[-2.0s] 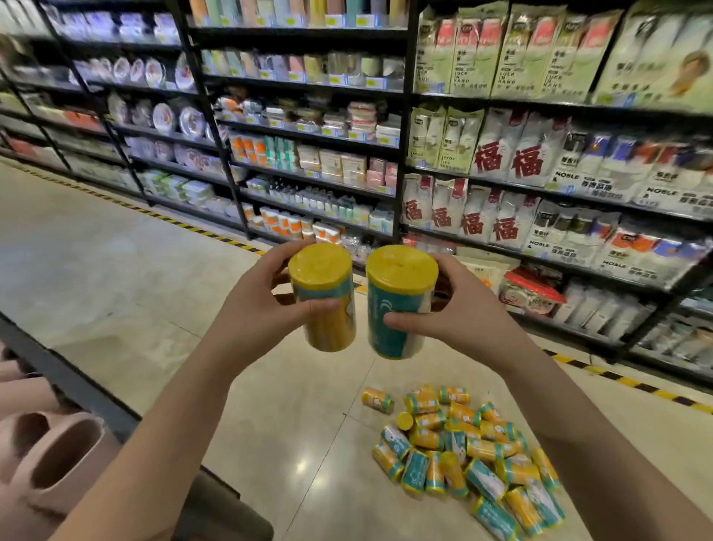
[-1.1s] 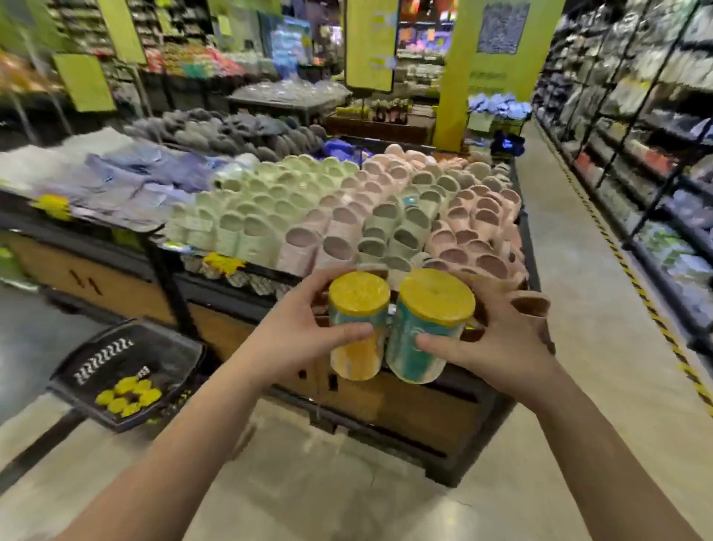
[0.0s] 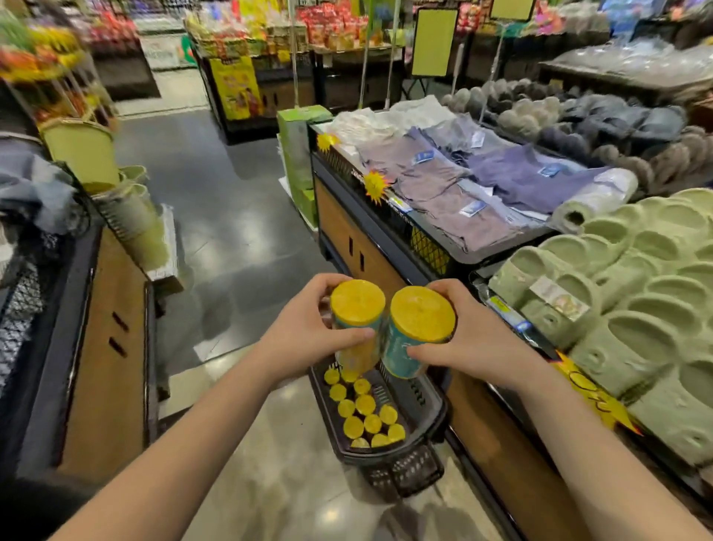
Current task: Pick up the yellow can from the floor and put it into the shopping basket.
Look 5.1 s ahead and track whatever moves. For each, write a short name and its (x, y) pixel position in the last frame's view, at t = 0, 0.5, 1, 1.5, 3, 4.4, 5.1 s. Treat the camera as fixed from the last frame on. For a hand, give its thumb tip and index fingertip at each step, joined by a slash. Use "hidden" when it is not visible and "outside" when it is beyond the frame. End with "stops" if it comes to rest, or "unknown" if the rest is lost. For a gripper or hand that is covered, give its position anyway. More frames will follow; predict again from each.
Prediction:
yellow-lidded orange and teal can: (358, 321) (366, 261) (369, 292) (372, 352) (357, 268) hidden hidden
yellow-lidded orange and teal can: (417, 329) (404, 270) (391, 308) (378, 371) (366, 277) hidden hidden
left hand: (374, 335)/(357, 285) (375, 270)/(371, 241) (369, 302)/(372, 280) (368, 357)/(370, 343) (365, 253)/(376, 236) unknown
right hand: (406, 354)/(422, 292) (396, 284)/(405, 250) (384, 316)/(397, 292) (376, 380)/(380, 360) (375, 258)/(383, 239) unknown

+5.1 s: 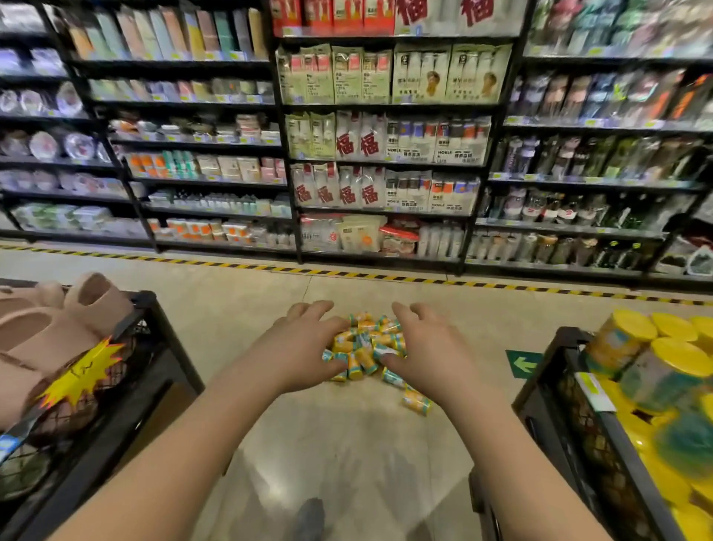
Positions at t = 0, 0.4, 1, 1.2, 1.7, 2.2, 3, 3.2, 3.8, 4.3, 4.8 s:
yellow-lidded orange and teal can: hidden (364, 341) (364, 341) (364, 341) (364, 341) (366, 341) (357, 237) (354, 175) (340, 109) (320, 119) (220, 149)
yellow-lidded orange and teal can: hidden (385, 355) (385, 355) (385, 355) (385, 355) (383, 355) (380, 244) (381, 184) (371, 123) (345, 116) (247, 127)
left hand: (348, 352)/(353, 309) (331, 274)/(338, 252) (355, 242)/(357, 233) (360, 254)/(361, 247) (361, 329)/(364, 321) (360, 343)/(368, 331) (358, 243)/(361, 230) (357, 180)/(360, 168) (349, 108)/(346, 94) (327, 114)/(310, 102) (226, 138)/(176, 118)
right hand: (379, 347)/(391, 297) (365, 268)/(372, 242) (382, 234)/(385, 223) (383, 248)/(385, 241) (378, 340)/(383, 335) (371, 355)/(377, 345) (375, 243)/(382, 232) (375, 183)/(383, 169) (364, 117)/(373, 101) (339, 115)/(336, 96) (222, 134)/(197, 108)

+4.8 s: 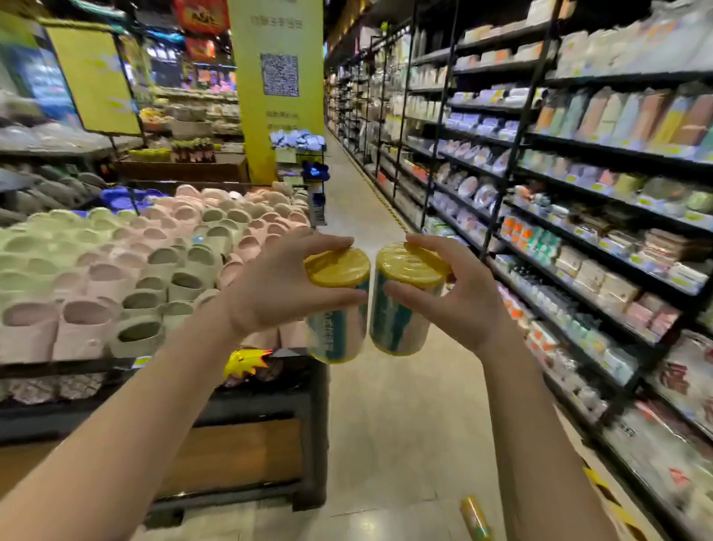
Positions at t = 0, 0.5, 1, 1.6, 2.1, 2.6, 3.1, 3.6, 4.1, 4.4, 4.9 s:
yellow-lidded orange and teal can: (336, 305) outside outside outside outside outside outside outside outside outside outside
yellow-lidded orange and teal can: (405, 298) outside outside outside outside outside outside outside outside outside outside
left hand: (348, 298)/(340, 240) outside outside outside outside outside outside outside outside outside outside
right hand: (372, 286)/(389, 236) outside outside outside outside outside outside outside outside outside outside

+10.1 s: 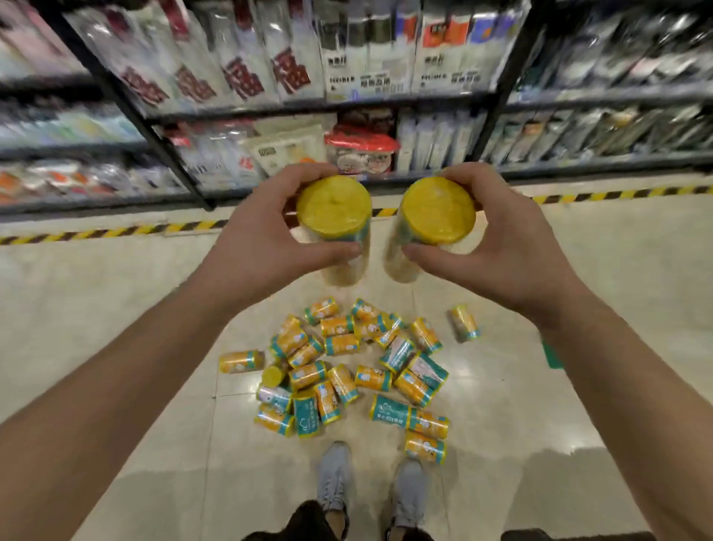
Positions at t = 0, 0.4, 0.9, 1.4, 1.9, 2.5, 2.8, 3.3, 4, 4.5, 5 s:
yellow-lidded orange and teal can: (430, 225) outside hidden hidden hidden hidden hidden hidden hidden outside hidden

